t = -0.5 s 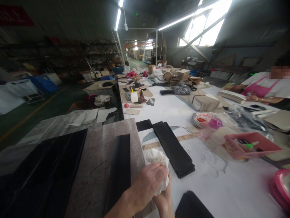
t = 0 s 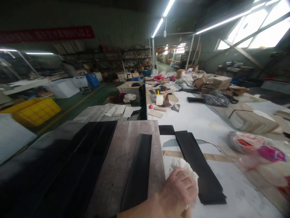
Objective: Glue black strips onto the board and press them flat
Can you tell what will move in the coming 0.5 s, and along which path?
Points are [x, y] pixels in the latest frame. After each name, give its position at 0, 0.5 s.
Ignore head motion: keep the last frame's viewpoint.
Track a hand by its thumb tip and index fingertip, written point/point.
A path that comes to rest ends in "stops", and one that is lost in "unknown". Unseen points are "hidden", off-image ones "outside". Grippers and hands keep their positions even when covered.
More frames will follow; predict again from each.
left hand: [196, 192]/[195, 192] [154, 174]/[155, 170]

